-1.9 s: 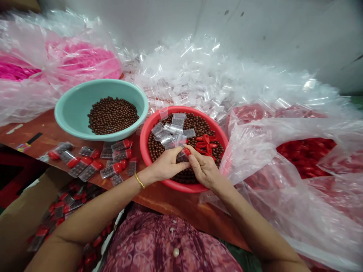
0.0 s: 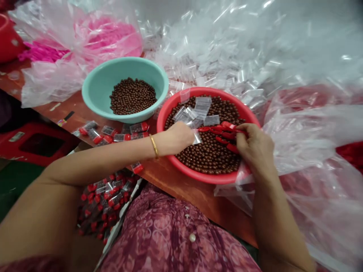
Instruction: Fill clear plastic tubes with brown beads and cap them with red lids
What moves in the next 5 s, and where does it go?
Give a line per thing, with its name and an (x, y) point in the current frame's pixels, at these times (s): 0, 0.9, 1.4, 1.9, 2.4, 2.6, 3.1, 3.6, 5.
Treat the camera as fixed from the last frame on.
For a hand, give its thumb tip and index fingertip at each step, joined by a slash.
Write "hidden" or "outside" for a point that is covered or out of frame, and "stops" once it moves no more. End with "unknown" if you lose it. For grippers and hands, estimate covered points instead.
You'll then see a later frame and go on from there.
clear plastic bead tube: (196, 138) (208, 135) (200, 132) (203, 132) (202, 135) (201, 136) (199, 141) (201, 144) (200, 151)
red lid: hidden hidden (217, 144) (226, 119) (212, 128) (212, 130) (209, 137) (211, 142) (209, 149)
left hand: (187, 137)/(184, 142) (215, 145)/(215, 139) (205, 136)/(206, 129) (205, 141)/(210, 134) (207, 141)/(213, 134) (206, 141)/(210, 136) (207, 149)/(203, 145) (207, 151)/(203, 148) (203, 155)/(204, 149)
right hand: (239, 133)/(234, 129) (245, 130)/(240, 125) (215, 150)/(217, 147) (218, 126)/(217, 132) (219, 125)/(211, 135) (214, 130)/(207, 136) (210, 136)/(217, 151) (212, 138)/(217, 157) (224, 104)/(190, 106)

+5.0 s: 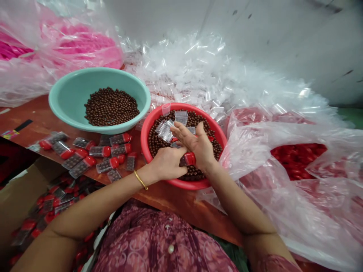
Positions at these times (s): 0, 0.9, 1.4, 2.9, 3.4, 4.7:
clear plastic bead tube: (183, 161) (179, 157) (178, 152) hidden hidden (110, 154)
red lid: (190, 159) (182, 150) (180, 146) hidden hidden (118, 147)
clear plastic bead tube: hidden hidden hidden (178, 152) hidden (186, 151)
red lid: hidden hidden hidden (208, 140) (209, 138) (202, 147)
left hand: (185, 165)/(185, 158) (177, 162)/(179, 153) (177, 157)/(182, 156) (177, 149)/(176, 152) (181, 154)/(179, 157) (195, 159)/(191, 155)
right hand: (200, 121)/(172, 120) (170, 164)/(176, 146) (171, 160)/(177, 140) (206, 146)/(204, 143) (207, 145)/(204, 143) (193, 152)/(194, 152)

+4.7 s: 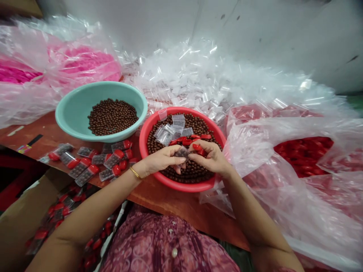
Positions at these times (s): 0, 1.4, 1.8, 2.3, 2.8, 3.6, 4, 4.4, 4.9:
clear plastic bead tube: (181, 153) (180, 156) (179, 160) (178, 156) (175, 148) (175, 148) (174, 149) (163, 148) hidden
red lid: (197, 149) (180, 143) (178, 147) (185, 154) (179, 142) (180, 140) (178, 143) (168, 141) hidden
left hand: (190, 161)/(187, 158) (187, 162)/(187, 157) (181, 166)/(181, 164) (186, 164)/(183, 160) (182, 149)/(178, 152) (183, 151)/(183, 147) (181, 150)/(179, 133) (167, 146)/(165, 133) (127, 168)/(125, 157)
right hand: (188, 155)/(190, 154) (182, 148)/(176, 154) (180, 153)/(174, 157) (176, 134)/(165, 130) (171, 162)/(177, 134) (176, 162)/(177, 136) (171, 160)/(177, 142) (168, 163)/(177, 134) (181, 154)/(179, 146)

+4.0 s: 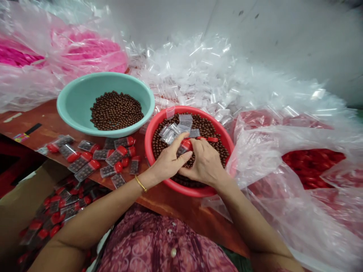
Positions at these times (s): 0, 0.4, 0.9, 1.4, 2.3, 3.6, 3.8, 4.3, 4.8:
clear plastic bead tube: (183, 150) (172, 149) hidden hidden hidden hidden hidden hidden hidden
red lid: (187, 144) (178, 142) hidden hidden hidden hidden hidden hidden hidden
bunch of filled red-capped tubes: (92, 156) (92, 156) (94, 157) (86, 163) (95, 175) hidden hidden hidden hidden
clear plastic bead tube: hidden hidden hidden hidden hidden hidden hidden (174, 125) (184, 131)
red lid: hidden hidden hidden hidden hidden hidden (199, 140) (212, 128) (215, 126)
left hand: (191, 153)/(189, 134) (178, 148)/(176, 133) (130, 165)/(129, 154) (114, 190)/(116, 179) (89, 164)/(88, 157) (98, 181)/(101, 176) (147, 147)/(150, 142) (172, 128)/(168, 127) (183, 153)/(181, 155)
right hand: (179, 162)/(186, 144) (175, 165)/(188, 135) (189, 156)/(186, 147) (187, 160)/(184, 153) (186, 162)/(183, 158) (194, 145)/(195, 143) (197, 143)/(199, 141) (209, 131)/(209, 128) (214, 130)/(210, 125)

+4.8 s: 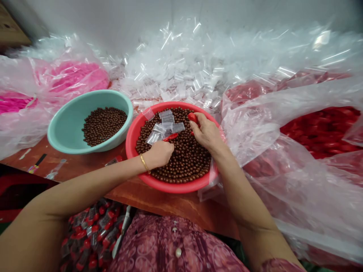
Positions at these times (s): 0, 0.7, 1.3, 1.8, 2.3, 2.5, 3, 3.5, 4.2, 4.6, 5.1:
clear plastic bead tube: (159, 131) (174, 138) (162, 148) (162, 150) (163, 149) (161, 148) (161, 153) (162, 155) (160, 154) (167, 164) (165, 169)
red lid: (193, 117) (196, 118) (189, 125) (174, 146) (172, 137) (166, 141) (166, 146) (168, 149) (164, 150) (172, 160) (167, 167)
left hand: (168, 152)/(168, 154) (178, 148)/(178, 142) (169, 155)/(169, 147) (167, 157)/(170, 152) (166, 153)/(169, 151) (164, 151)/(166, 152) (167, 159)/(167, 153) (167, 161)/(165, 158) (165, 161)/(160, 160) (168, 168)/(165, 167) (168, 172)/(166, 169)
right hand: (191, 122)/(189, 117) (190, 120)/(190, 115) (179, 131)/(182, 129) (168, 154)/(174, 151) (174, 141)/(170, 138) (170, 144)/(163, 140) (168, 155)/(163, 144) (171, 157)/(164, 140) (164, 159)/(161, 142) (165, 129)/(159, 137) (154, 139)/(145, 134)

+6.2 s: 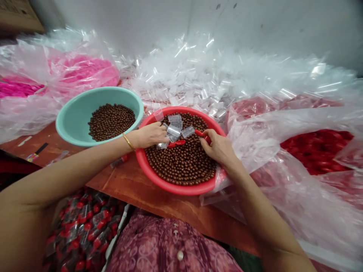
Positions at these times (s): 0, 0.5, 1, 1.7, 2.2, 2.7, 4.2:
clear plastic bead tube: (163, 142) (177, 143) (191, 145) (180, 151) (180, 150) (178, 154) (107, 181)
red lid: (200, 134) (203, 133) (213, 125) (205, 137) (167, 139) (164, 144) (110, 174)
left hand: (165, 139)/(166, 142) (175, 156)/(174, 160) (195, 152)/(199, 149) (181, 159)/(184, 154) (179, 159)/(181, 157) (180, 160)/(179, 159) (117, 175)/(116, 165)
right hand: (201, 139)/(202, 135) (201, 138)/(202, 134) (212, 131)/(207, 133) (203, 133)/(205, 135) (177, 141)/(174, 146) (173, 165)/(169, 139) (189, 143)/(190, 133)

